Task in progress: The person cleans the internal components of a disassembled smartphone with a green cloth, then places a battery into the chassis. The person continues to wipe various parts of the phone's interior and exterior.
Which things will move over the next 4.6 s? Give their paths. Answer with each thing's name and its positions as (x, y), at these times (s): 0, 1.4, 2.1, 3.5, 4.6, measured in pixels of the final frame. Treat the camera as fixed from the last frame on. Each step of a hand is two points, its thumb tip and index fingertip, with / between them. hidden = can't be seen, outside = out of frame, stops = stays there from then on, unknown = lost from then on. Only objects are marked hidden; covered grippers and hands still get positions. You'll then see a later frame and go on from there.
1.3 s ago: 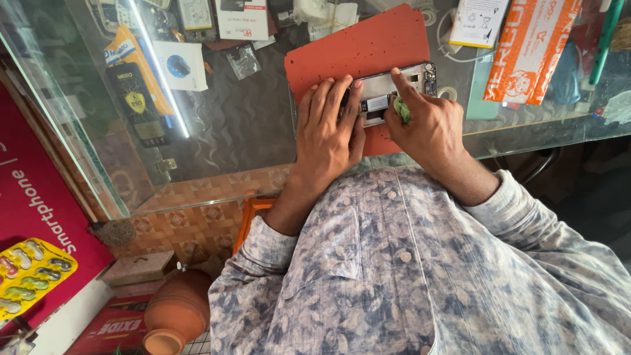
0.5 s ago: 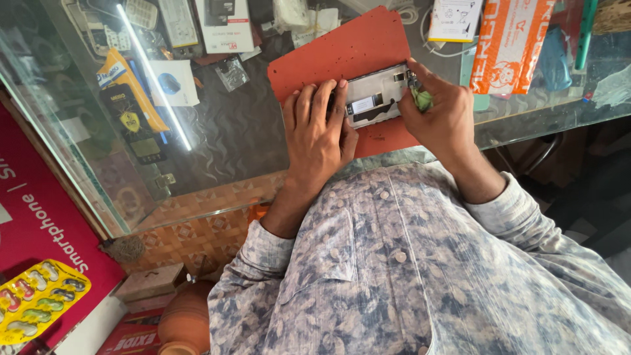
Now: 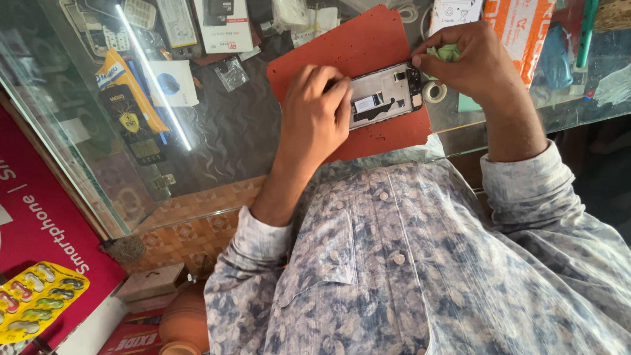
green cloth: (446, 53) (428, 51) stops
left hand: (349, 95)/(349, 83) (396, 58)/(382, 58) (390, 58)/(378, 53) stops
right hand: (417, 61)/(418, 56) (408, 71)/(415, 58) stops

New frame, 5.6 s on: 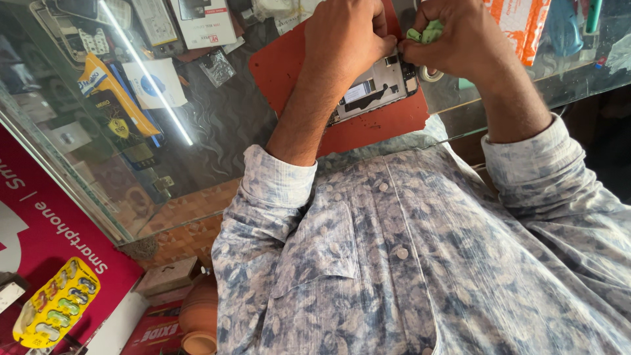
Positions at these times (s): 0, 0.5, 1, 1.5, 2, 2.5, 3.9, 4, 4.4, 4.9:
green cloth: (426, 33) (424, 32) (431, 32) (424, 30) (433, 29) hidden hidden hidden hidden (448, 74)
left hand: (392, 41)/(375, 35) (392, 42)/(375, 36) (390, 42)/(371, 39) (391, 43)/(374, 38) (393, 34)/(375, 33) (379, 86)/(385, 60) (377, 87)/(393, 60) (376, 89)/(393, 61) (385, 86)/(398, 54) (390, 112)/(382, 46)
right hand: (407, 50)/(418, 42) (407, 51)/(418, 40) (408, 51)/(420, 39) (405, 52)/(419, 40) (412, 28)/(421, 25) (406, 91)/(398, 74) (408, 86)/(407, 56) (410, 83)/(406, 57) (419, 81)/(414, 61) (442, 76)/(437, 61)

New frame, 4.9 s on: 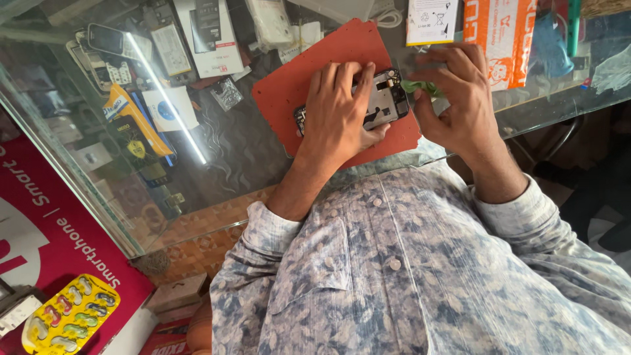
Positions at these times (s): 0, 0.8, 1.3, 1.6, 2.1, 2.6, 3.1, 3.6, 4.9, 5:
opened smartphone chassis: (359, 106) (358, 106) (368, 102) (378, 112) (378, 121) (378, 123) (383, 124) (384, 125) (386, 130) (386, 130)
green cloth: (424, 89) (435, 93) (438, 100) (428, 80) stops
left hand: (382, 125)/(370, 66) (384, 126)/(362, 80) (393, 112)/(371, 64) (393, 127)/(380, 87) (382, 117)/(382, 100) (384, 120)/(384, 101) (384, 128)/(385, 110) (388, 130)/(388, 112) (392, 137)/(389, 116) (393, 137)/(389, 117)
right hand: (426, 91)/(420, 78) (405, 98)/(406, 68) (402, 100)/(413, 59) (396, 106)/(405, 89) (398, 117)/(399, 100) (398, 121)/(403, 101) (401, 124)/(406, 105) (399, 119)/(405, 103) (398, 128)/(406, 106) (397, 129)/(407, 106)

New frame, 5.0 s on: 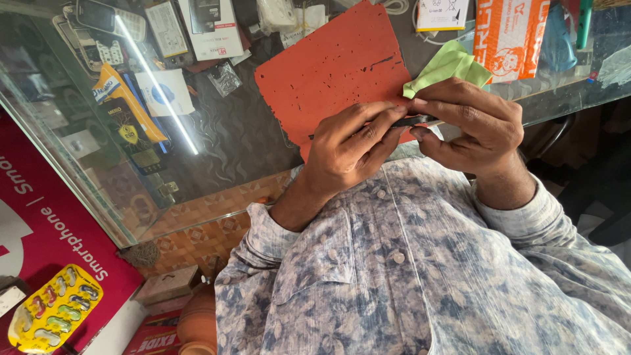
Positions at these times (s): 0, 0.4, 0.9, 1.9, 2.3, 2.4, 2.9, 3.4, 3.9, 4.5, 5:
opened smartphone chassis: (396, 122) (396, 123) (398, 119) (380, 77) (379, 82) (380, 84) (379, 82) stops
left hand: (402, 129)/(401, 108) (403, 129)/(401, 109) (401, 125)/(403, 106) (381, 125)/(351, 49) (391, 123)/(361, 55) (387, 124)/(356, 65) (375, 117)/(360, 92) (378, 115)/(361, 89) stops
right hand: (407, 121)/(420, 98) (412, 117)/(419, 99) (411, 116)/(422, 102) (427, 57)/(443, 17) (393, 99)/(385, 85) (394, 96)/(386, 85) (400, 99)/(376, 89) (391, 101)/(377, 90) (396, 99)/(379, 87) (394, 97)/(381, 86) (395, 89)/(396, 82)

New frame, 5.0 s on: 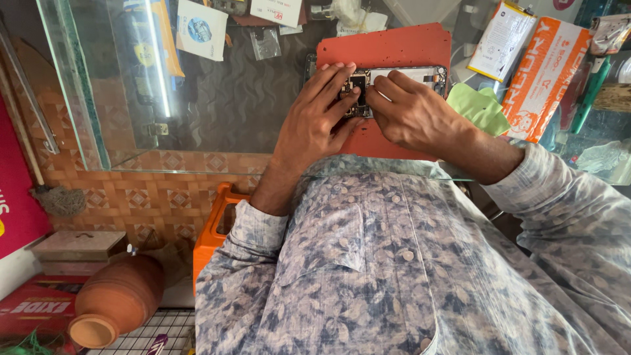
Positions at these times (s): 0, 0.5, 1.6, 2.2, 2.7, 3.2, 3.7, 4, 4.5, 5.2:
white and yellow phone battery: (502, 41) (502, 41) (502, 41) (502, 41) (502, 32) (497, 44) (499, 49) (499, 49) (499, 49) (557, 45)
right hand: (384, 106)/(388, 100) (382, 109)/(373, 94) (383, 111)/(379, 102) (375, 119)/(371, 96) (473, 50)/(512, 36) (478, 68)/(508, 37) (411, 120)/(407, 106) (408, 111)/(396, 87) (423, 93)/(417, 67) (574, 52)/(533, 31)

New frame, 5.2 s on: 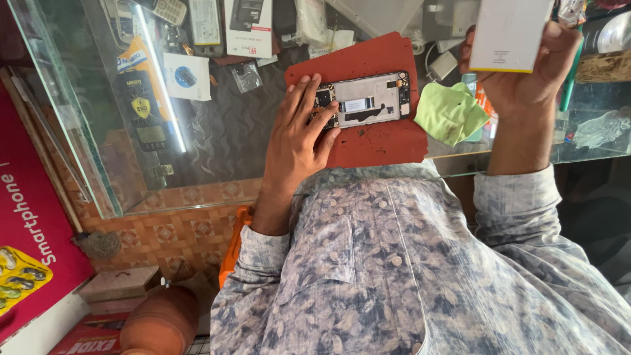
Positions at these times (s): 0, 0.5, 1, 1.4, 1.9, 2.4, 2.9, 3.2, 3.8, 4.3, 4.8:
white and yellow phone battery: (510, 32) (400, 96) (384, 99) (377, 100) (369, 100) (369, 101) (367, 101) (367, 102) (368, 104) (366, 110) (366, 104)
left hand: (339, 128)/(335, 106) (338, 126)/(335, 104) (341, 128)/(339, 107) (340, 128)/(339, 106) (347, 124)/(338, 105) (352, 120)/(339, 105) (323, 121)/(320, 101) (316, 126)/(318, 102) (316, 128)/(318, 104) stops
right hand: (528, 35)/(487, 22) (407, 117)/(406, 79) (393, 124)/(386, 94) (390, 124)/(379, 94) (381, 125)/(368, 96) (383, 123)/(371, 98) (340, 89)/(340, 73) (339, 92)/(340, 74) (340, 94)/(342, 77) (334, 100)/(338, 76) (366, 77)/(370, 64)

